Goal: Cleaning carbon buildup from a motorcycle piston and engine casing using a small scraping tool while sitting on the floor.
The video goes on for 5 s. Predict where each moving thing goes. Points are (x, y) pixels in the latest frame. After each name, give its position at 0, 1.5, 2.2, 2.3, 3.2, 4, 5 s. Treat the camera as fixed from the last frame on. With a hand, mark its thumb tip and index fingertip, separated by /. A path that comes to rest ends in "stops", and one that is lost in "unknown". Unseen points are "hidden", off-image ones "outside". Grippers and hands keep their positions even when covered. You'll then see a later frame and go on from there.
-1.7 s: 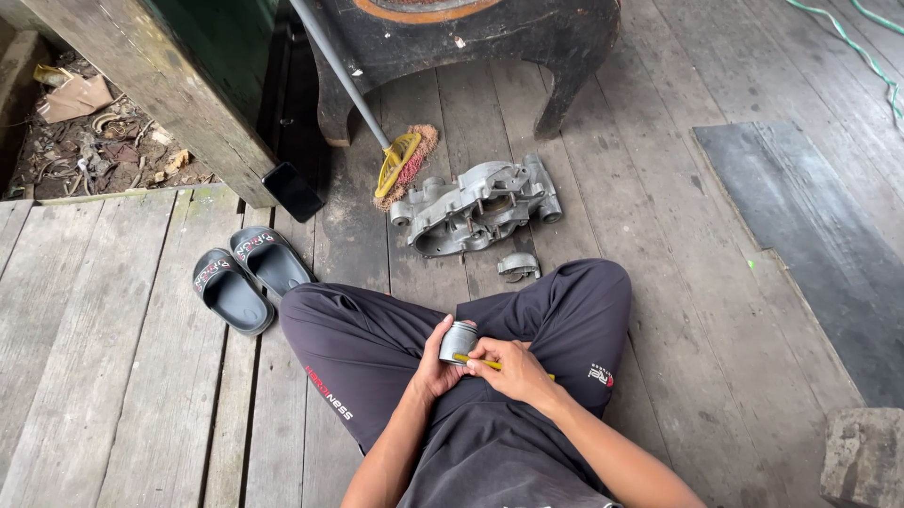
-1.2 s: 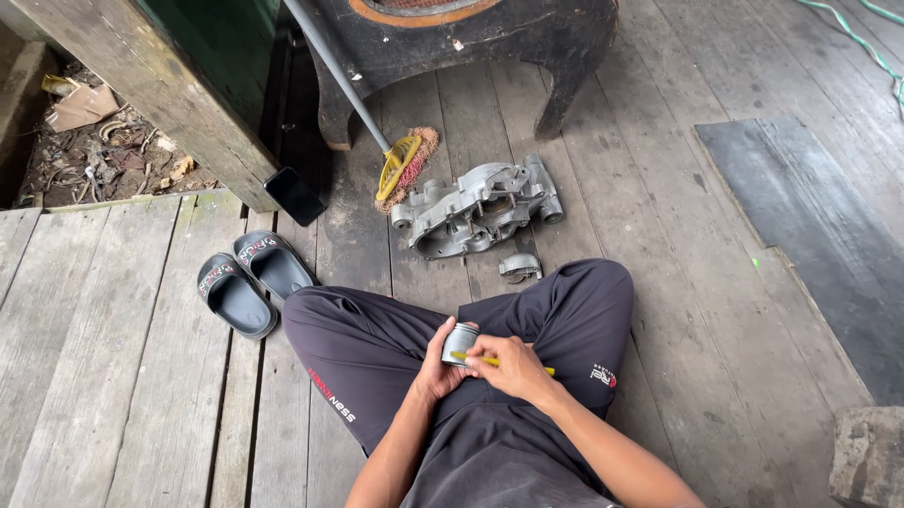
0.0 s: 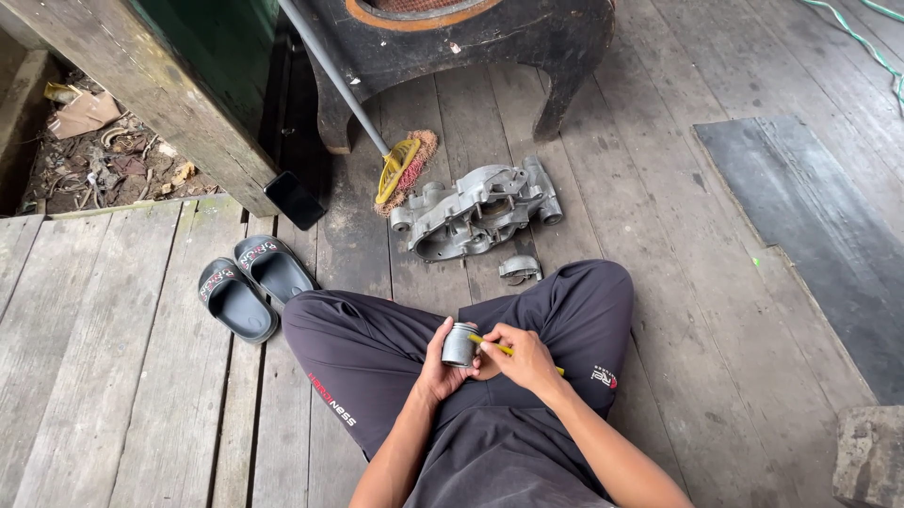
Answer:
left hand: (447, 316)/(474, 323) (444, 317)/(472, 322) (436, 317)/(473, 324) (440, 325)/(473, 328) (436, 332)/(470, 334) (437, 331)/(472, 332) (441, 319)/(470, 319)
right hand: (488, 348)/(488, 343) (481, 353)/(479, 347) (486, 345)/(486, 340) (493, 339)/(492, 336) (476, 362)/(474, 358) (474, 359)/(473, 354) (468, 359)/(469, 354)

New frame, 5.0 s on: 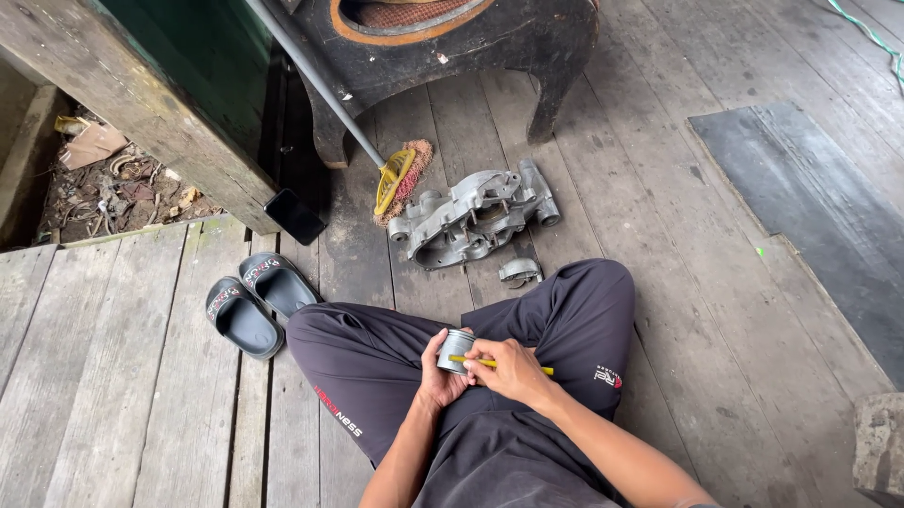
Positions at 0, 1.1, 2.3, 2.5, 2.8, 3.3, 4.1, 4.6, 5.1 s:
right hand: (467, 366)/(468, 361) (477, 354)/(478, 349) (481, 357)/(481, 354) (481, 355)/(482, 349) (475, 362)/(473, 358) (475, 363)/(474, 358) (478, 362)/(477, 354) stops

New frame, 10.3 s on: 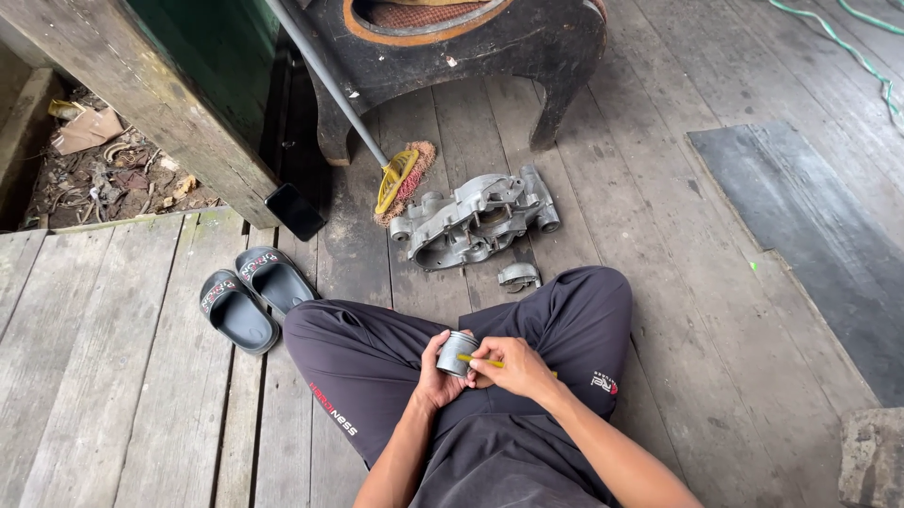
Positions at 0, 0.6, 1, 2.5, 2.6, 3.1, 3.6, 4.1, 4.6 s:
right hand: (471, 367)/(470, 361) (486, 353)/(484, 347) (469, 371)/(469, 364) (474, 364)/(474, 361) (477, 358)/(478, 355) (480, 356)/(479, 353) (481, 361)/(479, 356) stops

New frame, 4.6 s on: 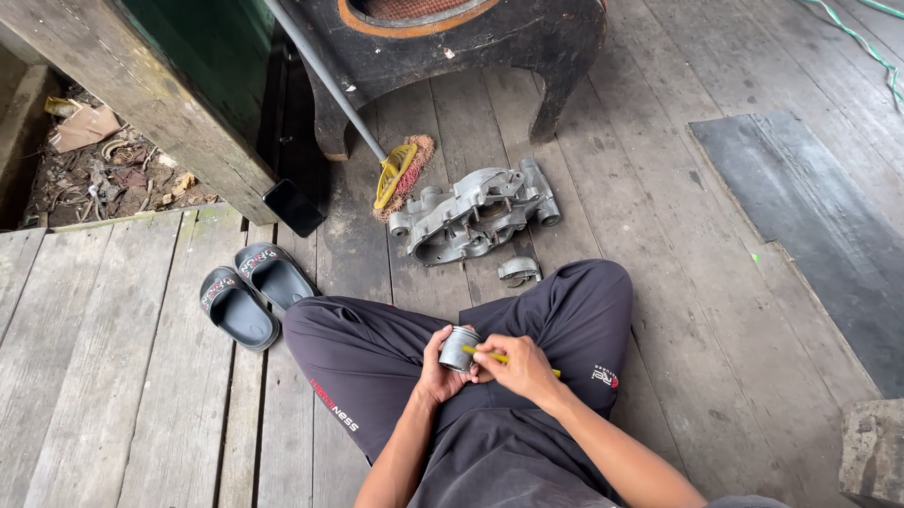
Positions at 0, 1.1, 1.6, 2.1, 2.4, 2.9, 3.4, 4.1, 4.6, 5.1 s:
silver motorcycle piston: (459, 349) (460, 350) (464, 353) (463, 342) (468, 333) (475, 340) (471, 340) (463, 335) stops
thin yellow scraping tool: (508, 360) (507, 357) (511, 362) (511, 327) (517, 321) (521, 333) (515, 330) (505, 331) stops
left hand: (447, 324)/(472, 325) (448, 324)/(473, 326) (453, 327)/(477, 331) (452, 319)/(476, 318) (477, 329)/(480, 309) (493, 349)/(481, 323) (487, 335)/(482, 324) (448, 325)/(479, 330) stops
right hand: (480, 358)/(480, 354) (481, 355)/(481, 349) (483, 361)/(481, 355) (488, 323)/(486, 319) (497, 315)/(489, 307) (497, 328)/(499, 329) (495, 326)/(492, 324) (481, 326)/(482, 325) stops

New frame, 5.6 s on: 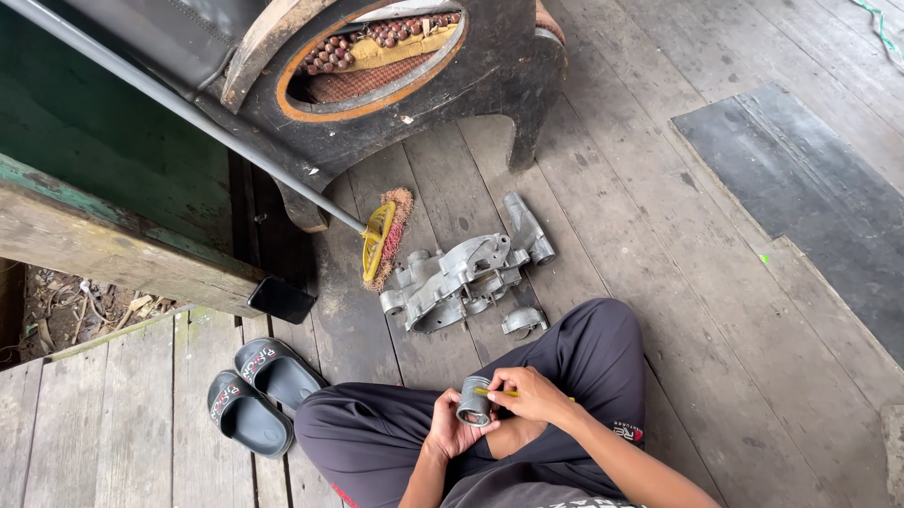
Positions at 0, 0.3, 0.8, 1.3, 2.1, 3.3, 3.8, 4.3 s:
left hand: (461, 396)/(491, 390) (456, 393)/(489, 391) (456, 374)/(488, 393) (460, 372)/(487, 388) (468, 376)/(497, 389) (469, 372)/(497, 386) stops
right hand: (495, 397)/(496, 394) (493, 396)/(494, 393) (492, 394)/(493, 391) (496, 397)/(497, 395) (501, 398)/(502, 395) (503, 394)/(506, 391) (510, 384)/(513, 383) (509, 385)/(513, 381)

